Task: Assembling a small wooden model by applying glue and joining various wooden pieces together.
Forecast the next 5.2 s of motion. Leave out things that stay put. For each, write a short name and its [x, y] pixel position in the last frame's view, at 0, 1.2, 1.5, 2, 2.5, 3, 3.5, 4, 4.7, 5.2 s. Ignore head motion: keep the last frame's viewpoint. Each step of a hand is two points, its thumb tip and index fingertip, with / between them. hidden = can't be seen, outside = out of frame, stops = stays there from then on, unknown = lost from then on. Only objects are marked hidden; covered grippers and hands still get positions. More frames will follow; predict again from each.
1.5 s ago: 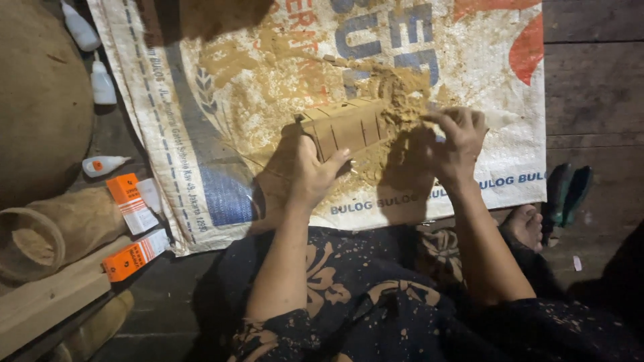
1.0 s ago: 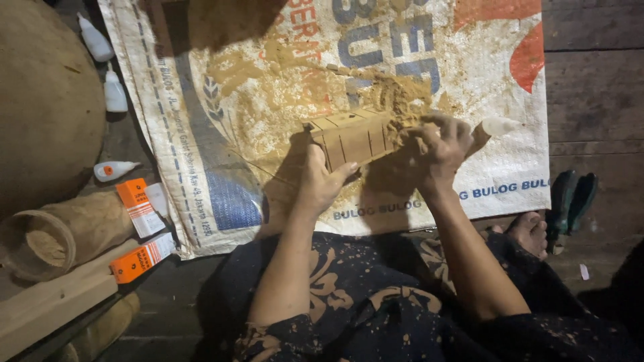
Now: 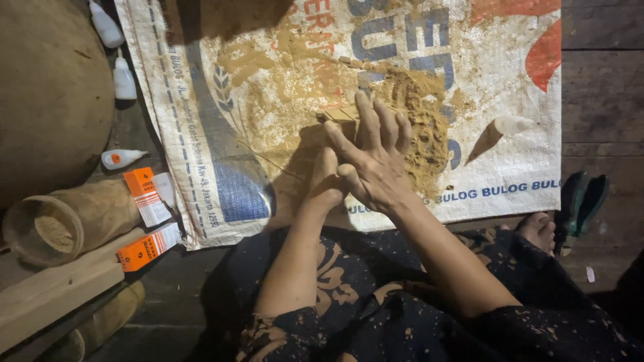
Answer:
small grooved wooden box model: [350, 129] [352, 131] [361, 133] [364, 132] [364, 133] [361, 134] [366, 133] stops
left hand: [364, 164]/[346, 144] [343, 178]/[341, 163] [359, 169]/[343, 157] [362, 167]/[343, 151] stops
right hand: [339, 176]/[326, 123] [358, 110]/[343, 90] [399, 88]/[394, 88] [424, 121]/[428, 118] [406, 108]/[411, 95] [383, 120]/[388, 100] [424, 129]/[425, 127] [381, 120]/[388, 113] [415, 92]/[411, 92] [421, 105]/[423, 107]

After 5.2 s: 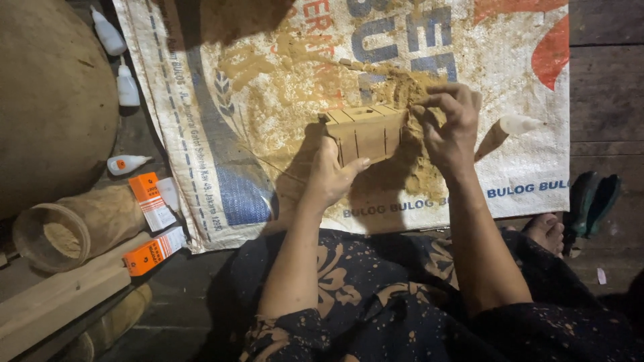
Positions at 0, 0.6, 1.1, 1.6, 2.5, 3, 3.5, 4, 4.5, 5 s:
small grooved wooden box model: [365, 134] [353, 136] [365, 134] [355, 135] [365, 134] [363, 132] [350, 128] [349, 129] [351, 130] [356, 132]
left hand: [363, 167]/[343, 152] [356, 169]/[344, 150] [361, 167]/[342, 153] [362, 167]/[342, 153] [369, 163]/[347, 147] [361, 164]/[342, 152] [346, 174]/[341, 138] [361, 171]/[342, 130] [365, 169]/[344, 145] [343, 176]/[342, 153]
right hand: [421, 106]/[423, 107] [365, 110]/[368, 107] [413, 120]/[418, 124] [375, 123]/[382, 118] [445, 130]/[444, 121] [426, 122]/[429, 125] [344, 158]/[343, 128] [335, 167]/[327, 128] [339, 168]/[332, 135] [358, 126]/[360, 106]

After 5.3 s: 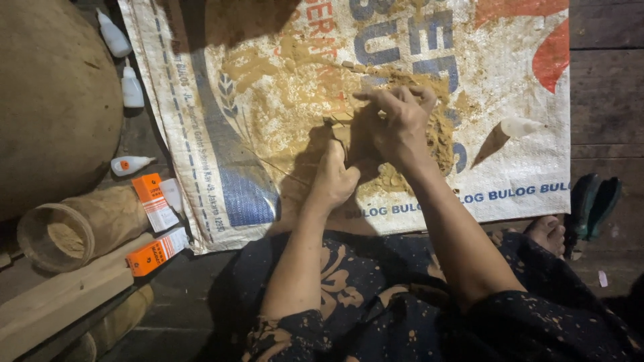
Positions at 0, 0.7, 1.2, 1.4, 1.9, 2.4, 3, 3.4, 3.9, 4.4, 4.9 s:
small grooved wooden box model: [357, 135] [373, 139] [359, 139] [361, 137] [370, 138] stops
left hand: [347, 177]/[345, 152] [370, 169]/[347, 164] [360, 170]/[348, 149] stops
right hand: [372, 109]/[361, 101] [427, 132]/[433, 137] [368, 133]/[376, 127] [371, 121]/[376, 113] [424, 128]/[429, 126] [416, 118]/[419, 115] [406, 130]/[416, 111] [436, 136]/[437, 136] [394, 126]/[403, 123] [396, 133]/[410, 114] [396, 133]/[410, 110]

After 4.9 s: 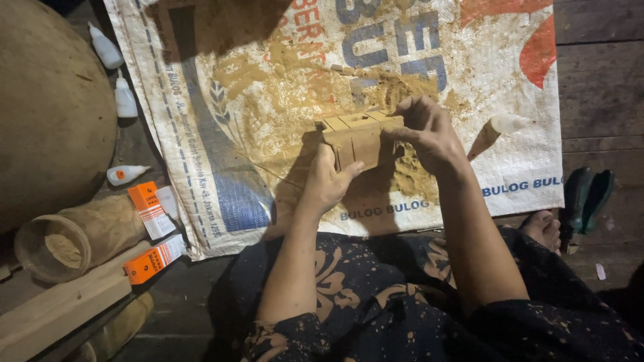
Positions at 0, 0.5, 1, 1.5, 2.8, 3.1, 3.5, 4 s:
right hand: [386, 133]/[399, 110] [390, 131]/[400, 109] [385, 128]/[392, 112] [417, 119]/[417, 113] [423, 118]/[421, 115] [425, 125]/[424, 121] [375, 118]/[376, 112] [420, 116]/[420, 111]

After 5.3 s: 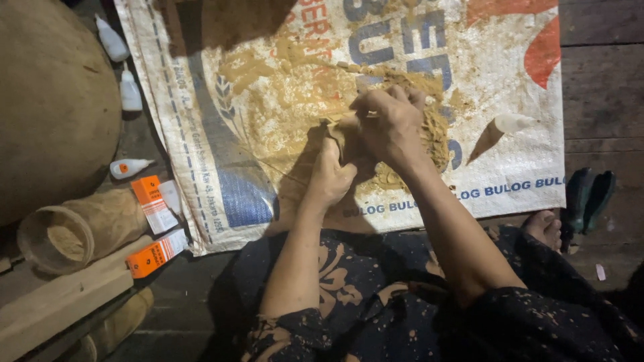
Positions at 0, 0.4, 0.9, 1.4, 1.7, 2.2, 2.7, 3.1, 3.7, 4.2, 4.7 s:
small grooved wooden box model: [352, 136] [364, 134] [367, 141] stops
small white glue bottle: [511, 123] [511, 123] [508, 118] [383, 144] [364, 150] [358, 153] [355, 153] [355, 154] [355, 152] [363, 152] [374, 148]
left hand: [342, 172]/[342, 149] [364, 157]/[343, 148] [360, 144]/[352, 155] [306, 138]/[337, 164] [308, 144]/[368, 155] [303, 145]/[370, 154] [305, 146]/[371, 150] [309, 145]/[366, 150] [313, 144]/[371, 143] [314, 143]/[342, 170] [307, 145]/[332, 168]
right hand: [354, 116]/[360, 111] [563, 115]/[570, 96] [498, 115]/[505, 110] [389, 150]/[392, 139] [375, 159]/[375, 146] [370, 161]/[370, 152] [369, 161]/[370, 155] [364, 165]/[364, 157] [366, 163]/[366, 156] [370, 160]/[372, 153] [380, 156]/[381, 150]

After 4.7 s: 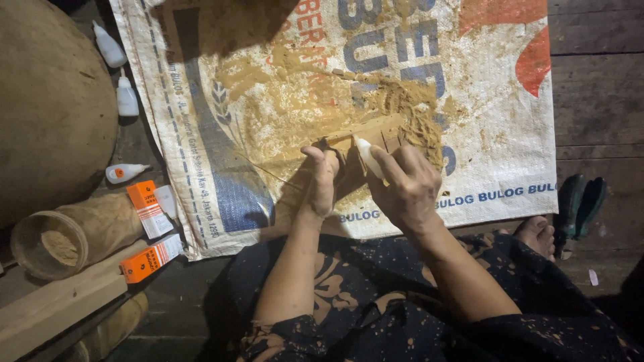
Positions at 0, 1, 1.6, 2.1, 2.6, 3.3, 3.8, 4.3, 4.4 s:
small grooved wooden box model: [364, 146] [361, 151] [362, 151] [364, 150] [368, 143] [303, 102] [310, 107] [333, 129] [337, 129]
small white glue bottle: [368, 154] [386, 148] [396, 145] [406, 142] [437, 129] [490, 124] stops
left hand: [302, 151]/[327, 173] [302, 151]/[327, 174] [300, 152]/[326, 174] [302, 151]/[326, 175] [349, 161]/[342, 169] [324, 144]/[313, 144] [334, 146]/[321, 165] [302, 133]/[302, 148] [301, 140]/[307, 159]
right hand: [374, 162]/[375, 156] [390, 156]/[391, 149] [399, 152]/[401, 144] [408, 147]/[409, 141] [439, 133]/[445, 130] [473, 123]/[491, 123] [479, 141]/[514, 112] [433, 126]/[432, 119] [396, 149]/[400, 127]

